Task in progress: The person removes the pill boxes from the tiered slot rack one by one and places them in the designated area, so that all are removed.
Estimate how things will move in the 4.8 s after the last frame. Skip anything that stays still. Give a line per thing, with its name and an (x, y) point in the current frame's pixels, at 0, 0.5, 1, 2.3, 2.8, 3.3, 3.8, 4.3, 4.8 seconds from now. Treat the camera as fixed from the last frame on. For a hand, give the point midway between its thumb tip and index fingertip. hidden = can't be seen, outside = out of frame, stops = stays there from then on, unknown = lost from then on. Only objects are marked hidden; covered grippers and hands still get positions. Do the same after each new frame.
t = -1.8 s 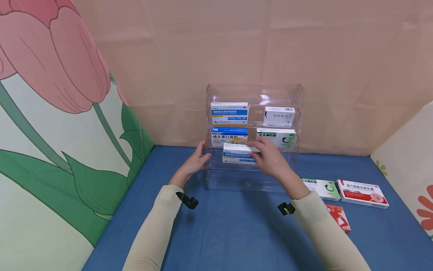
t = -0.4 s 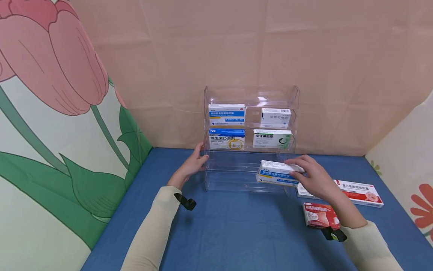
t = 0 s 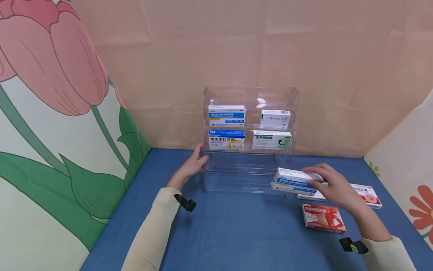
white pill box with blue and yellow stripes: (296, 182) (323, 184) hidden (376, 223) stops
right hand: (301, 177) (326, 184) (348, 192) (381, 217) unknown

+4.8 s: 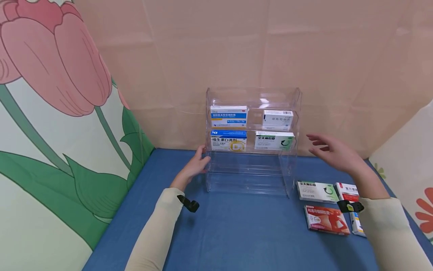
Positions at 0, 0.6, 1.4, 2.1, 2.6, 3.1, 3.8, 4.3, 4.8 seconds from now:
white and green pill box: (274, 142) (274, 142) (274, 142) (274, 142) (272, 140) (271, 133) (265, 144) (257, 156) (248, 170)
right hand: (305, 143) (286, 135) (272, 133) (271, 137) (269, 136) (271, 129) (263, 139) (256, 150) (245, 164)

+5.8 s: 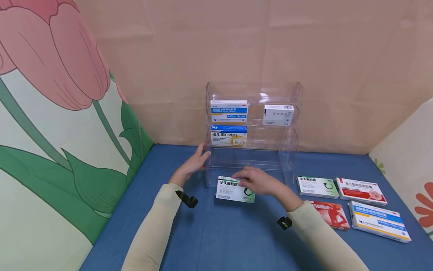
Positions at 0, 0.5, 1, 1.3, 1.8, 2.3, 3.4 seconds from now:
white and green pill box: (236, 190) (233, 200) (229, 204) stops
right hand: (232, 181) (227, 190) (225, 194) (226, 192) (227, 181) (229, 162) (229, 131)

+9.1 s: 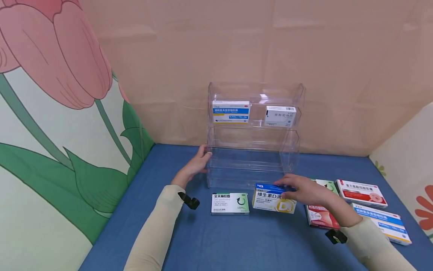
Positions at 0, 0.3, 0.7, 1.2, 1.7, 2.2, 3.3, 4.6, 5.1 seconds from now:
blue, white and yellow vitamin D box: (275, 199) (278, 208) (279, 212) (280, 210) (278, 206) stops
right hand: (273, 191) (276, 201) (276, 204) (277, 201) (279, 198) (279, 178) (279, 121) (274, 111) (275, 110)

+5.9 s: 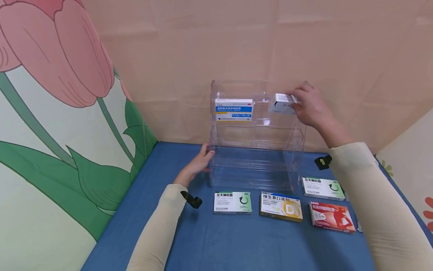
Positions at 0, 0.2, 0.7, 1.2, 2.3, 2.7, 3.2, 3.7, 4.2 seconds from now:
small white pill box with barcode: (285, 104) (286, 103) (284, 106) (276, 124) (253, 176) (246, 194) (239, 219) (235, 233) (233, 234)
right hand: (285, 99) (287, 99) (285, 104) (276, 121) (250, 169) (241, 188) (233, 210) (229, 223) (229, 222)

